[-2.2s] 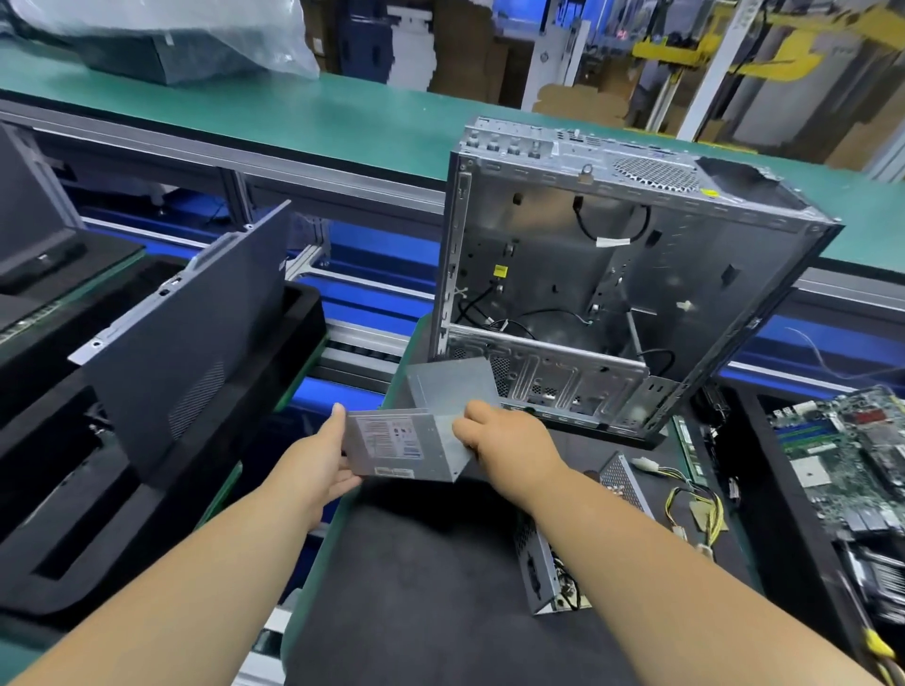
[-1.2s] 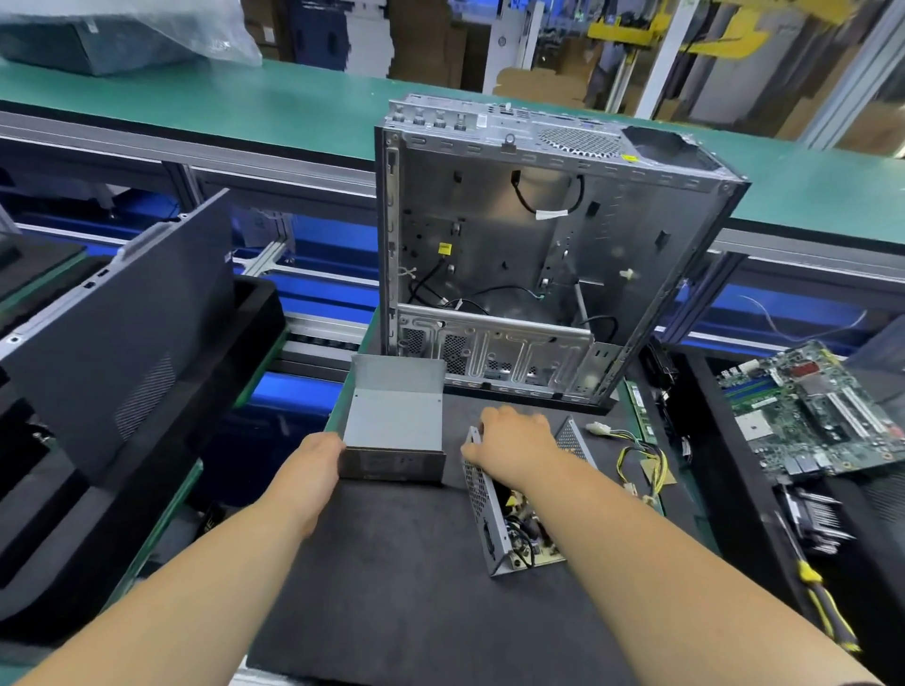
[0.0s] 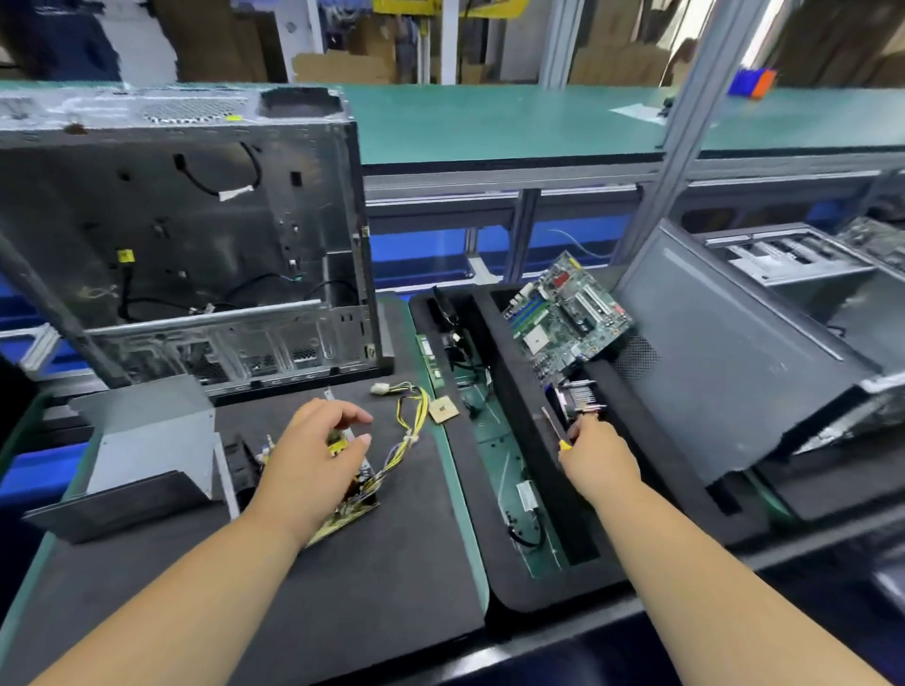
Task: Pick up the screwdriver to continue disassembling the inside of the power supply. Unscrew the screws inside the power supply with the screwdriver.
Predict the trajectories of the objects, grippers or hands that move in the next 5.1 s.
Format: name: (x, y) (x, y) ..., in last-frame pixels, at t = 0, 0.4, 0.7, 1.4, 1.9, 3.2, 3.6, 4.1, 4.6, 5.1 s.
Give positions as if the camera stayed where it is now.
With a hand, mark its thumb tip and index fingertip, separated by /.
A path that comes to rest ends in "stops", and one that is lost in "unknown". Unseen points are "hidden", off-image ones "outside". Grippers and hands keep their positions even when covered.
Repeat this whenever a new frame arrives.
power supply unit with wires: (280, 478) (297, 472) (291, 474) (298, 482) (297, 479) (316, 464) (331, 460) (334, 471) stops
yellow and black screwdriver: (564, 446) (567, 449) (550, 430) (360, 403) (300, 396) (388, 345) (370, 322) (350, 337) stops
left hand: (363, 437)/(372, 426) (383, 444)/(395, 431) (375, 446)/(387, 435) (223, 472)/(268, 441) (229, 493)/(251, 445) (319, 404)/(281, 431) (328, 403)/(359, 375) (366, 421)/(372, 406) stops
right hand: (565, 450)/(570, 440) (570, 457)/(578, 442) (550, 431)/(565, 429) (385, 400)/(395, 394) (342, 401)/(342, 385) (413, 338)/(415, 340) (377, 305)/(410, 324) (350, 323)/(386, 330) stops

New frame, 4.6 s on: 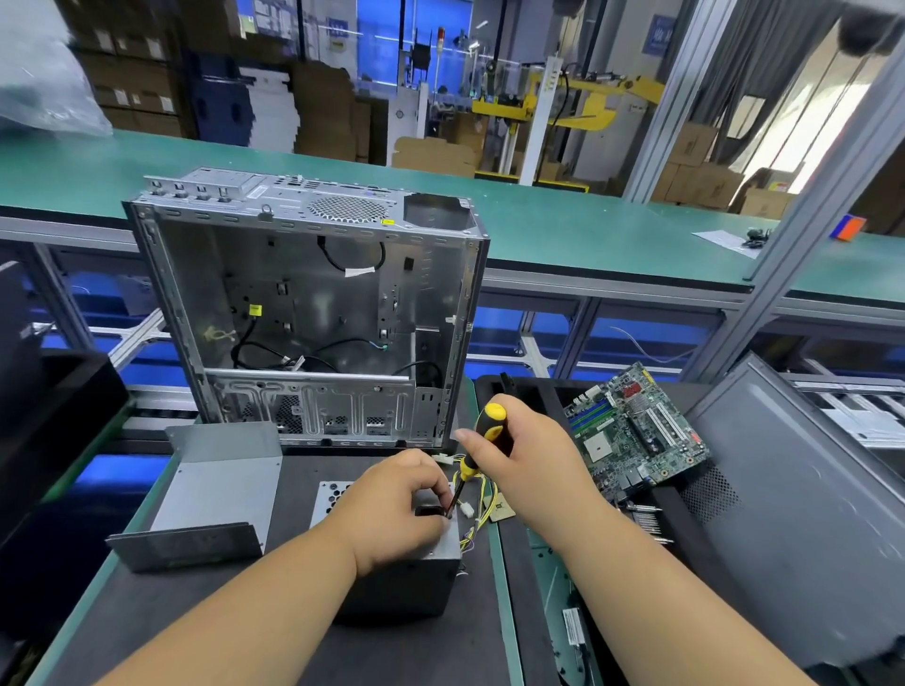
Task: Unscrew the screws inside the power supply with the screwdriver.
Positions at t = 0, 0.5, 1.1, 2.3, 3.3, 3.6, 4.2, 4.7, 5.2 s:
right hand: (457, 430)/(489, 441) (456, 433)/(488, 442) (446, 435)/(450, 409) (471, 375)/(448, 406) (474, 369)/(446, 415) (465, 381)/(460, 406) (457, 382)/(461, 407) (467, 374)/(458, 405) (475, 374)/(434, 406)

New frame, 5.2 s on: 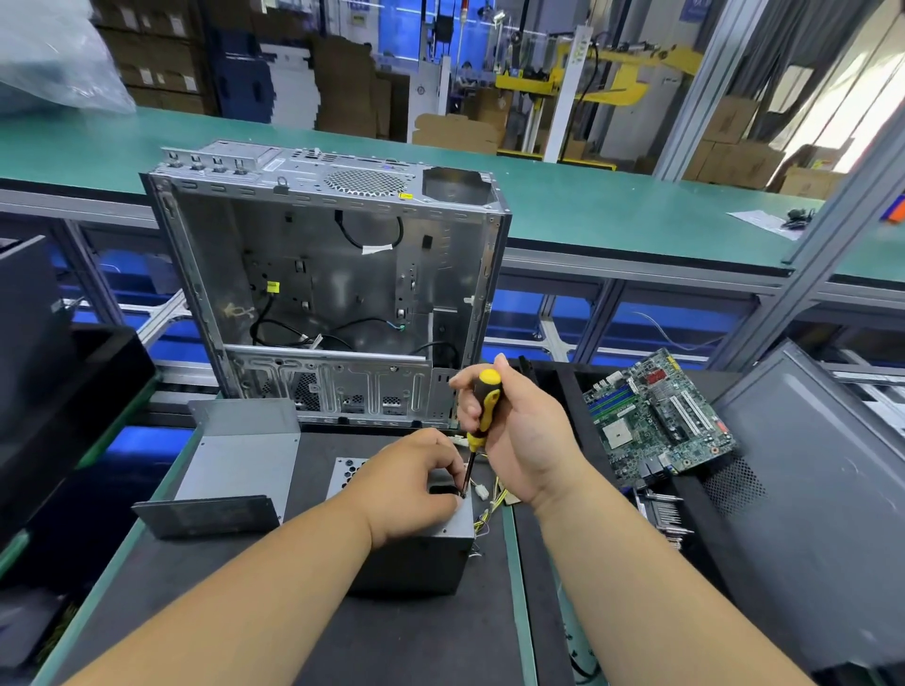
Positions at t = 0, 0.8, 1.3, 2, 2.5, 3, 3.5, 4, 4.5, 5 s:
yellow and black screwdriver: (478, 429) (480, 429) (477, 430) (482, 429) (481, 429) (489, 418) (651, 412) (712, 468) (612, 422) (474, 427)
small screw: (464, 494) (465, 492) (464, 492) (466, 495) (507, 488) (544, 481) (576, 475) hidden hidden hidden
left hand: (454, 499)/(460, 492) (450, 501)/(461, 490) (451, 498)/(465, 491) (455, 504)/(464, 493) (473, 494)/(463, 487) (482, 482)/(465, 468) (574, 495)/(581, 500) (619, 566)/(632, 550) (554, 499)/(567, 489) (437, 513)/(428, 484)
right hand: (493, 355)/(451, 386) (509, 348)/(469, 380) (490, 358)/(449, 386) (500, 359)/(461, 388) (477, 380)/(475, 388) (508, 364)/(482, 370) (718, 348)/(665, 355) (745, 416)/(717, 416) (649, 368)/(621, 377) (498, 365)/(477, 380)

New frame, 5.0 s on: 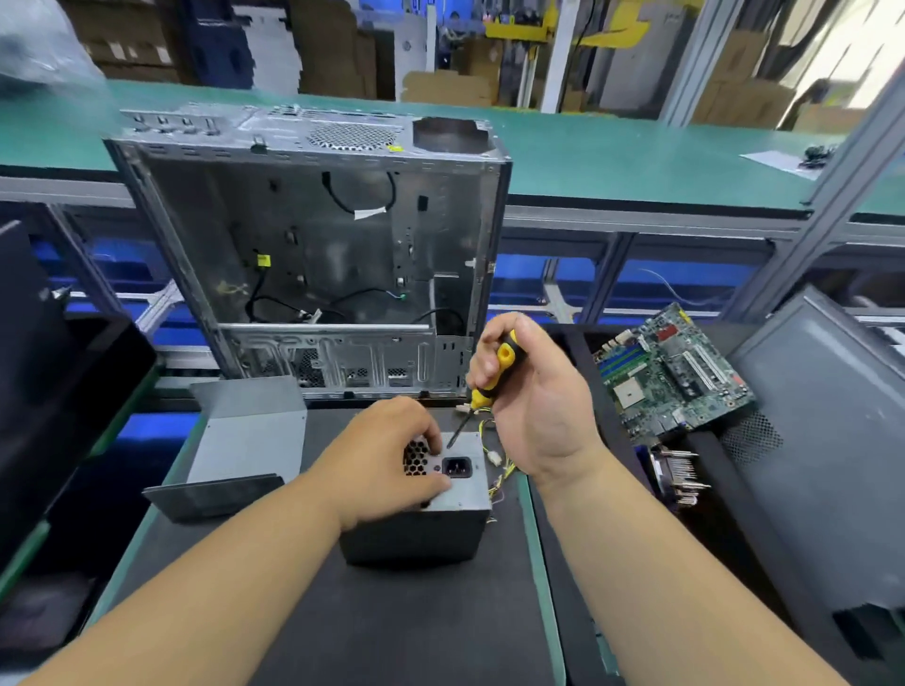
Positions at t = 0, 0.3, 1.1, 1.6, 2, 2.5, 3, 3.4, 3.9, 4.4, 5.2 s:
yellow and black screwdriver: (485, 392) (458, 408) (441, 406) (435, 406) (436, 402) (440, 403) (449, 402) (439, 404) stops
left hand: (451, 481)/(439, 453) (440, 480)/(434, 459) (434, 473)/(432, 461) stops
right hand: (507, 325)/(486, 343) (472, 340)/(455, 360) (445, 345)/(448, 364) (436, 348)/(435, 374) (445, 337)/(419, 364) (448, 331)/(444, 359) (460, 325)/(450, 359) (459, 305)/(420, 375) (445, 330)/(415, 360) (446, 332)/(438, 358) (450, 325)/(427, 351)

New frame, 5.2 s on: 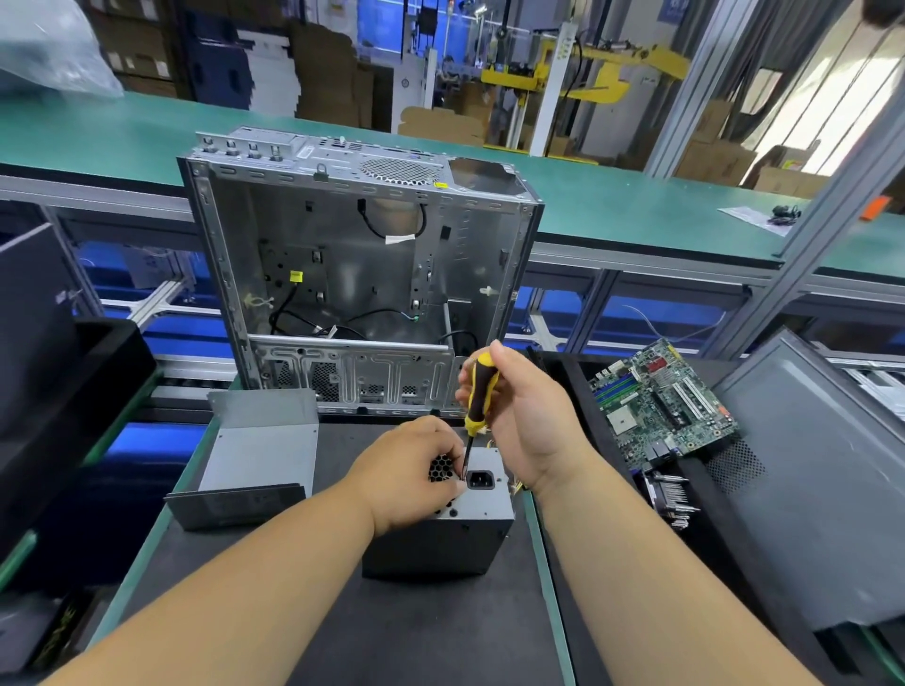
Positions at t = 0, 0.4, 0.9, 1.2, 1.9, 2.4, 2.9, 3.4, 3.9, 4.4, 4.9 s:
right hand: (489, 345)/(468, 368) (496, 349)/(494, 377) (493, 341)/(449, 377) (478, 349)/(476, 372) (492, 345)/(482, 367) (486, 348)/(481, 377) (496, 333)/(463, 379) (506, 342)/(470, 378) (489, 353)/(466, 372) (481, 352)/(479, 378) (505, 338)/(484, 374)

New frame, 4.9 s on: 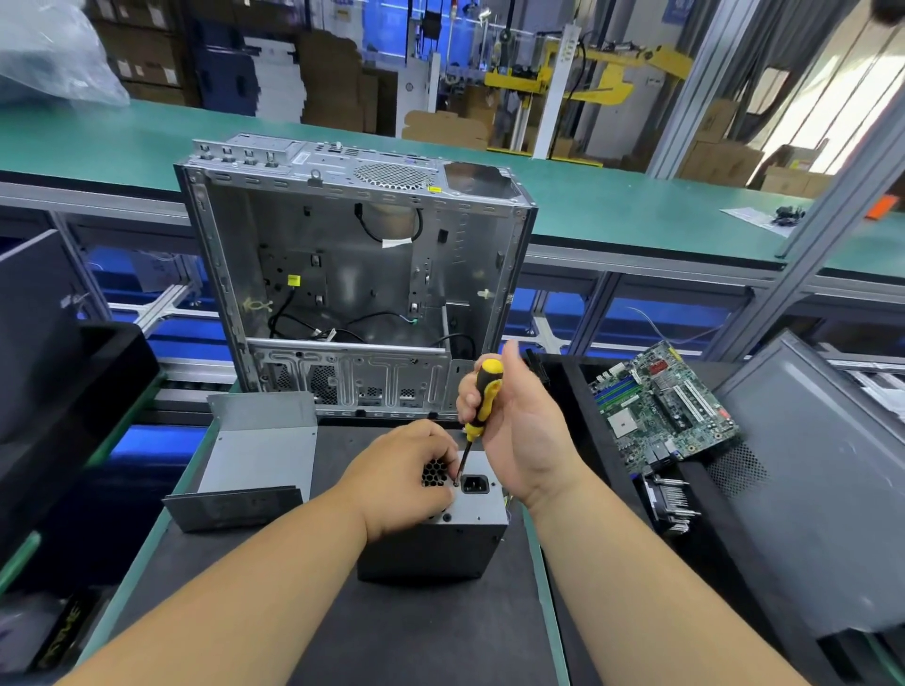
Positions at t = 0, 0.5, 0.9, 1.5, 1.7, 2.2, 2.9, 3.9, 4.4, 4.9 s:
yellow and black screwdriver: (477, 419) (469, 420) (477, 420) (463, 416) (478, 416) (487, 413) (500, 411) (715, 458) (713, 455) (602, 412)
small screw: (457, 481) (458, 482) (458, 482) hidden hidden hidden hidden (642, 496) hidden hidden
left hand: (449, 490)/(451, 483) (447, 491)/(451, 483) (448, 492)/(453, 482) (462, 481)/(446, 474) (466, 475)/(460, 457) (463, 468)/(462, 435) (460, 462)/(456, 444) (650, 525)/(648, 525) (653, 524)/(661, 520) (534, 460)/(547, 455)
right hand: (496, 341)/(476, 377) (477, 365)/(451, 381) (477, 359)/(477, 378) (471, 354)/(432, 366) (470, 367)/(473, 374) (471, 377)/(479, 381) (494, 374)/(498, 376) (723, 419)/(737, 433) (706, 416)/(730, 430) (602, 373)/(612, 383)

